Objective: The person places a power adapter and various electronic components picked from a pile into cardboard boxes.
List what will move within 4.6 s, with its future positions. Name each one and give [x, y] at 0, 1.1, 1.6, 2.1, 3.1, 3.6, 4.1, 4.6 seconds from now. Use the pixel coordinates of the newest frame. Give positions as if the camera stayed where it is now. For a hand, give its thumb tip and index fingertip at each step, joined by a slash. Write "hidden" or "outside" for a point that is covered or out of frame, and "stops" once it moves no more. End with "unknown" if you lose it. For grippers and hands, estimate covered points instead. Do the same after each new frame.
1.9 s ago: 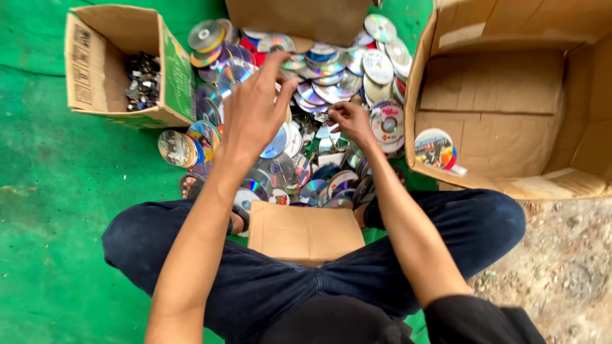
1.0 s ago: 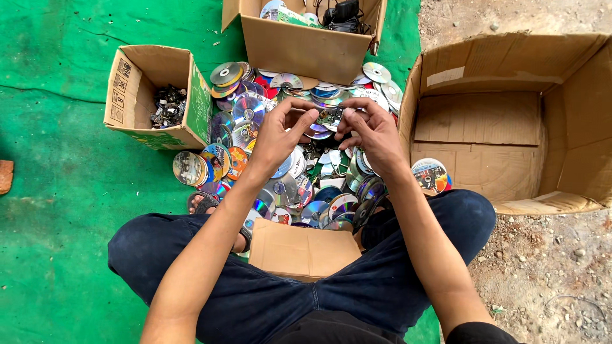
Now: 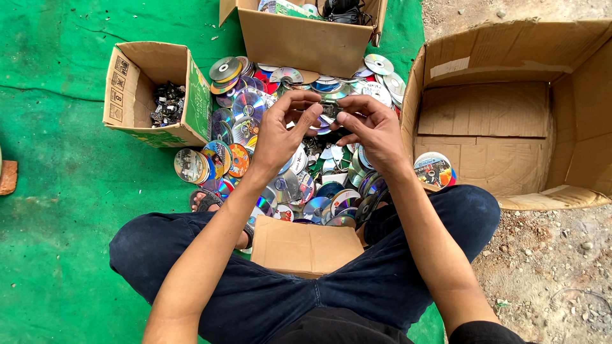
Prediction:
small black electronic component: [330, 109] [326, 116] [328, 108] [329, 106] [156, 97] hidden hidden hidden
left hand: [322, 107]/[320, 96] [325, 115]/[314, 103] [314, 106]/[313, 95] [313, 106]/[315, 103] [259, 175]/[251, 161] [242, 175]/[246, 161] [265, 121]/[263, 108] [301, 94]/[300, 85]
right hand: [339, 115]/[339, 103] [338, 117]/[337, 108] [345, 110]/[343, 101] [343, 111]/[341, 101] [161, 90]/[162, 94] [166, 80]/[159, 78] [336, 153]/[334, 151] [325, 151]/[327, 143]

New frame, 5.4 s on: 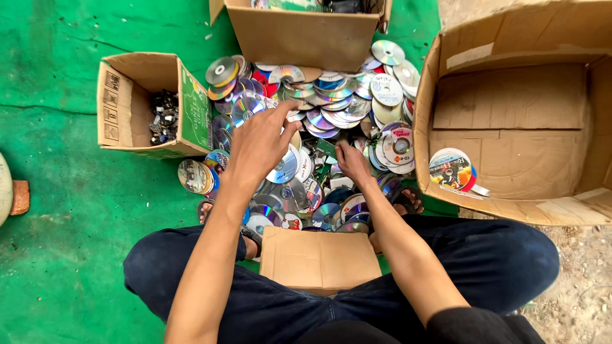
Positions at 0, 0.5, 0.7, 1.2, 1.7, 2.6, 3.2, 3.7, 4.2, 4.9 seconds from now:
long green circuit board: [327, 148] [318, 130] [322, 123] [334, 119] [328, 131] [159, 122] [163, 136] stops
left hand: [298, 121]/[297, 108] [308, 133]/[307, 118] [305, 133]/[305, 114] [309, 131]/[307, 102] [302, 140]/[300, 116] [28, 150]/[21, 139] outside [162, 89]/[153, 85] [308, 112]/[301, 99] [287, 111]/[284, 100]
right hand: [337, 146]/[338, 150] [344, 118]/[332, 118] [361, 117]/[345, 117] [367, 128]/[367, 104] [364, 130]/[360, 111] [158, 104]/[164, 100] [146, 95]/[144, 97] [328, 155]/[328, 151] [324, 153]/[329, 144] [314, 112]/[313, 96]

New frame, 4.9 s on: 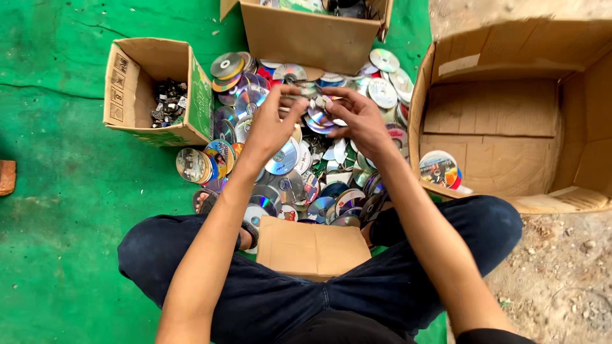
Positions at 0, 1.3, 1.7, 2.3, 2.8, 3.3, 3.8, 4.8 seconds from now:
small silver metal component: [315, 97] [340, 116] [339, 115] [324, 105] [167, 102] hidden hidden hidden
left hand: [304, 101]/[300, 91] [324, 110]/[327, 101] [329, 113]/[325, 97] [300, 128]/[296, 116] [281, 198]/[281, 180] [238, 180]/[241, 170] [273, 167]/[268, 142] [301, 107]/[300, 97]
right hand: [327, 105]/[326, 90] [354, 115]/[351, 100] [353, 114]/[355, 103] [331, 93]/[329, 89] [161, 89]/[165, 92] [159, 90]/[164, 93] [329, 154]/[328, 150] [343, 148]/[344, 150]

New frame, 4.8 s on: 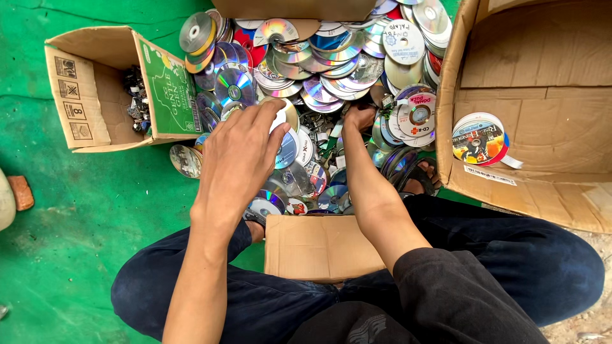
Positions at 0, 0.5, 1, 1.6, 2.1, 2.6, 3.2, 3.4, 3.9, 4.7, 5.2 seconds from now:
circuit board with blue relays: hidden [355, 111] [311, 152] [325, 136] [328, 137] [327, 144] [323, 146] [323, 148] [323, 146] [322, 149] [249, 151]
left hand: [287, 123]/[285, 106] [284, 133]/[283, 116] [288, 176]/[294, 139] [295, 159]/[303, 136] [285, 156]/[302, 135] [293, 171]/[283, 125] [295, 162]/[292, 120] [294, 165]/[290, 124] [294, 163]/[292, 126] [284, 163]/[290, 127] [285, 198]/[284, 179]
right hand: [365, 105]/[365, 106] [353, 120]/[353, 120] [343, 146]/[333, 134] [366, 131]/[351, 124] [375, 132]/[359, 111] [378, 144]/[371, 99] [363, 150]/[355, 120] [366, 150]/[356, 120] [360, 146]/[345, 127] [362, 151]/[352, 129] [265, 137]/[264, 117]

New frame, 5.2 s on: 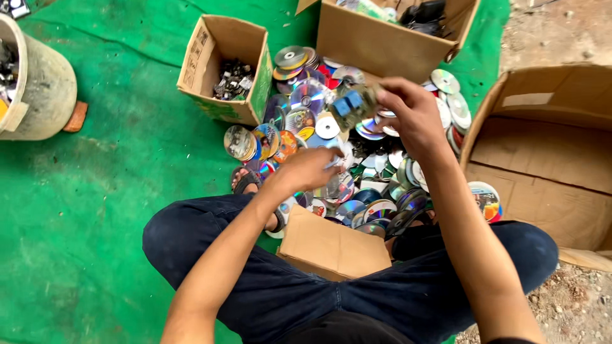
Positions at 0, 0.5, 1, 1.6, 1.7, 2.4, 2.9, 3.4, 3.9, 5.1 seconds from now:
circuit board with blue relays: [355, 105] [233, 75] [238, 95] stops
small dark circuit board with silver connector: hidden hidden hidden hidden hidden hidden hidden [405, 111] [412, 120] [424, 123]
left hand: [341, 168]/[341, 157] [310, 180]/[313, 168] [303, 170]/[306, 160] [351, 153]/[350, 139] [358, 150]/[357, 137] [359, 141]/[358, 130] [360, 142]/[362, 127] [401, 110]/[394, 102] [402, 117]/[399, 110] [418, 117]/[424, 111]
right hand: [377, 94]/[376, 86] [235, 59]/[235, 59] [273, 78]/[266, 73] [364, 174]/[365, 170] [361, 170]/[365, 165] [364, 144]/[368, 140] [379, 149]/[378, 152] [415, 107]/[413, 105] [434, 123]/[426, 117] [437, 125]/[438, 119]

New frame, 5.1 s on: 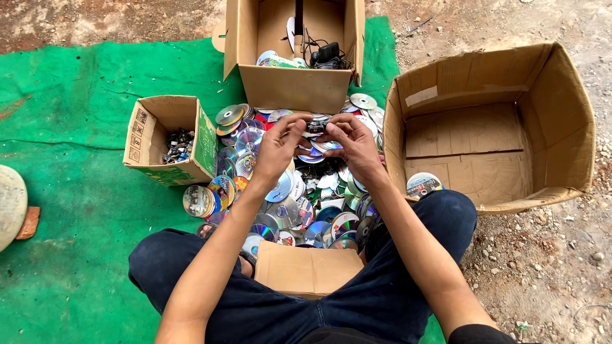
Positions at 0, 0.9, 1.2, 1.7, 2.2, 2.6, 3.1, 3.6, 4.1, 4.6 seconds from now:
small dark circuit board with silver connector: [317, 126] [315, 123] [317, 123] [317, 123] [321, 128] [312, 129] [310, 123] [294, 126] [212, 129] [175, 143]
left hand: [304, 121]/[310, 117] [298, 122]/[299, 110] [303, 125]/[303, 116] [308, 130]/[306, 114] [311, 133]/[309, 118] [302, 129]/[303, 118] [297, 129]/[296, 113] [274, 132]/[275, 119] [276, 202]/[275, 185] [234, 185]/[235, 172]
right hand: [329, 125]/[329, 121] [329, 128]/[332, 120] [329, 127]/[331, 118] [330, 125]/[325, 116] [334, 120]/[324, 115] [325, 127]/[319, 119] [325, 131]/[325, 121] [310, 131]/[305, 119] [221, 123]/[216, 118] [176, 132]/[167, 136]

